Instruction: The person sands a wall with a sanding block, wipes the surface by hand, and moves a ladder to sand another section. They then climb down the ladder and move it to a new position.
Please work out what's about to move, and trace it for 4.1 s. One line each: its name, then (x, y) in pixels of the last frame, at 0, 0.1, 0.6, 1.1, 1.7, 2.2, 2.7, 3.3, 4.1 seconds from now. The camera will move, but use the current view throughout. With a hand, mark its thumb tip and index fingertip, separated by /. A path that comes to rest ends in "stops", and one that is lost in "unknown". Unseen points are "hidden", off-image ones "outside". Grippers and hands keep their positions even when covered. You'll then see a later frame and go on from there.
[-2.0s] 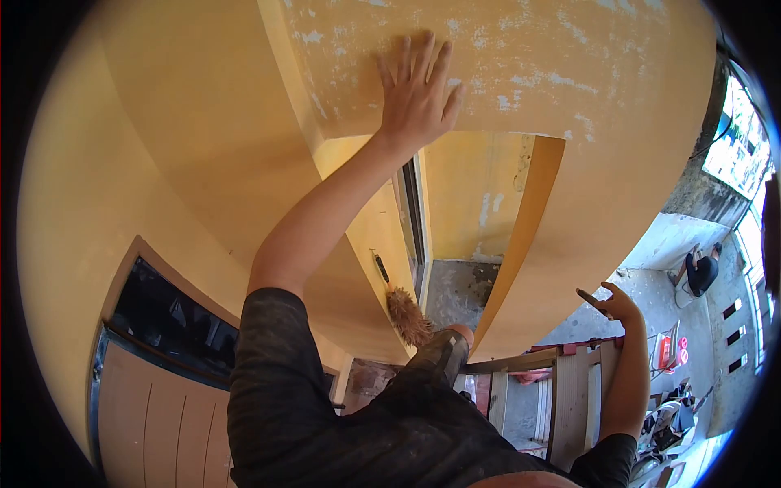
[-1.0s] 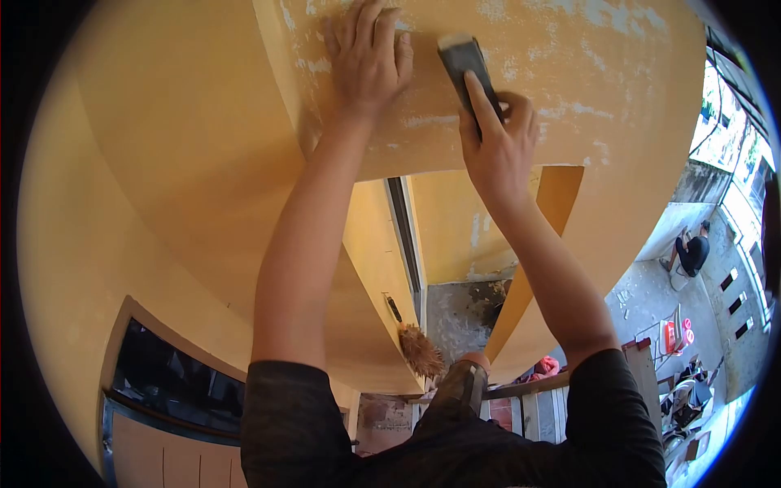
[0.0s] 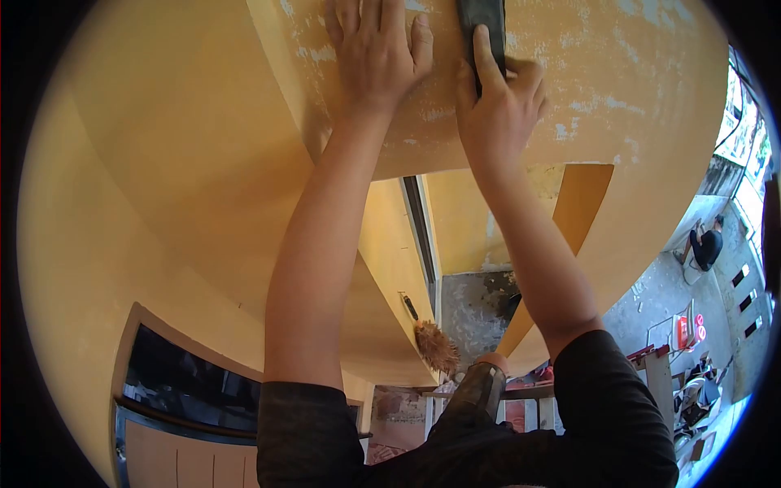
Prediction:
dark sanding block: (484, 37) (484, 73) (485, 33) (477, 87) (477, 104) (469, 70) (473, 46) (472, 67) (481, 124)
right hand: (466, 77)/(476, 45) (466, 102)/(477, 70) (466, 80)/(479, 47) (460, 110)/(471, 78) (463, 123)/(472, 93) (455, 110)/(466, 76) (459, 84)/(468, 48) (460, 98)/(467, 60) (488, 172)/(491, 128)

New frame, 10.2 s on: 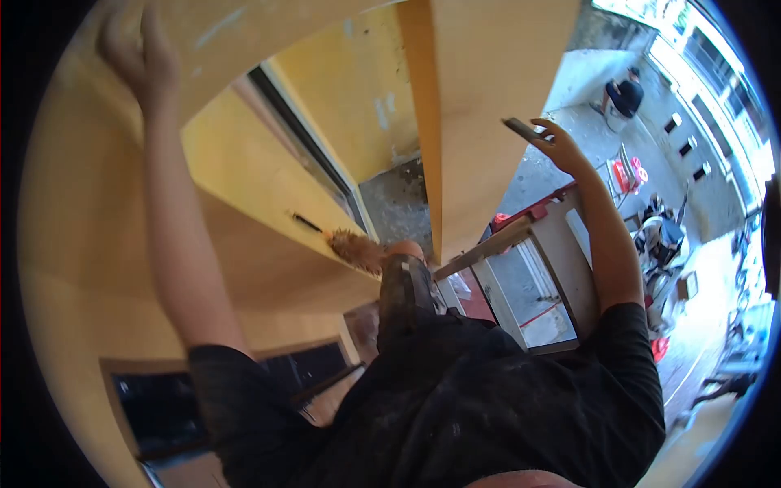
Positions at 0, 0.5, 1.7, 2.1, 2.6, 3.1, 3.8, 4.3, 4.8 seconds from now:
dark sanding block: (524, 131) (521, 136) (652, 204) (661, 197) (658, 212) (652, 215) hidden hidden hidden
left hand: (155, 6)/(136, 1) (560, 190)/(560, 164) (581, 221)/(586, 202) (579, 202)/(580, 176) (581, 208)/(585, 183) (552, 175)/(547, 180) unknown
right hand: (533, 143)/(533, 123) (530, 148)/(526, 126) (644, 217)/(666, 215) (649, 213)/(668, 204) (647, 222)/(660, 221) (644, 229)/(652, 225) unknown

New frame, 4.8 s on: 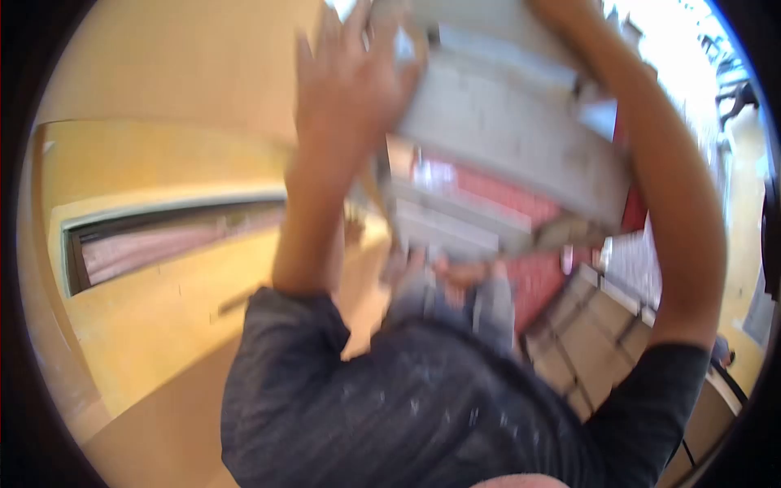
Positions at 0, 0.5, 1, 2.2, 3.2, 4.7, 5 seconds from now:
dark sanding block: hidden outside (683, 54) hidden hidden hidden hidden
left hand: (419, 50)/(397, 4) (442, 52)/outside (468, 68)/(416, 9) (313, 148)/(311, 112) (367, 160)/(363, 155) (355, 160)/(347, 151) (359, 162)/(354, 147)

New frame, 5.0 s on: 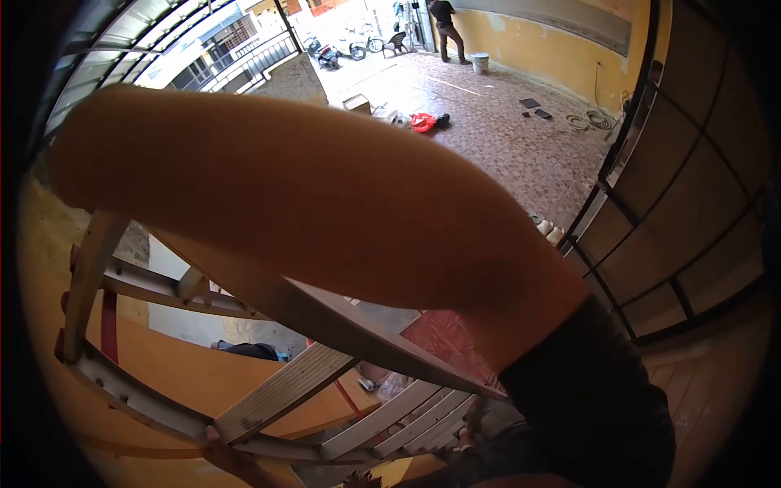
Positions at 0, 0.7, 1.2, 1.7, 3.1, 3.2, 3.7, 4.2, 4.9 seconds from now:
dark sanding block: hidden hidden (562, 348) hidden (571, 412) (574, 404) (591, 412) (582, 408) hidden

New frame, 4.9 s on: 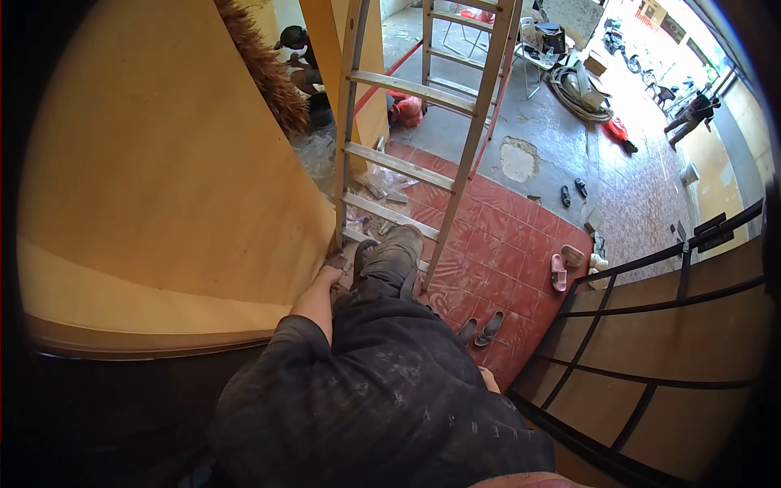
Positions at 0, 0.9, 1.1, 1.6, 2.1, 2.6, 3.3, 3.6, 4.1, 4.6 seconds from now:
dark sanding block: hidden (474, 323) (475, 309) (507, 259) (533, 213) (533, 217) (533, 223) (527, 186) (487, 79) (463, 70)
left hand: (342, 271)/(339, 277) (345, 249)/(342, 256) (372, 210)/(371, 217) (393, 144)/(402, 153) (413, 134)/(431, 138) (416, 172)/(409, 183) (412, 166)/(416, 179) (410, 173)/(413, 186) (407, 193)/(417, 205) (401, 205)/(411, 218)
right hand: (473, 374)/(473, 373) (475, 325)/(475, 323) (474, 312)/(474, 311) (501, 273)/(501, 270) (532, 210)/(530, 211) (540, 235)/(540, 236) (531, 218)/(532, 222) (529, 186)/(526, 185) (491, 85)/(487, 78) (476, 67)/(463, 67)

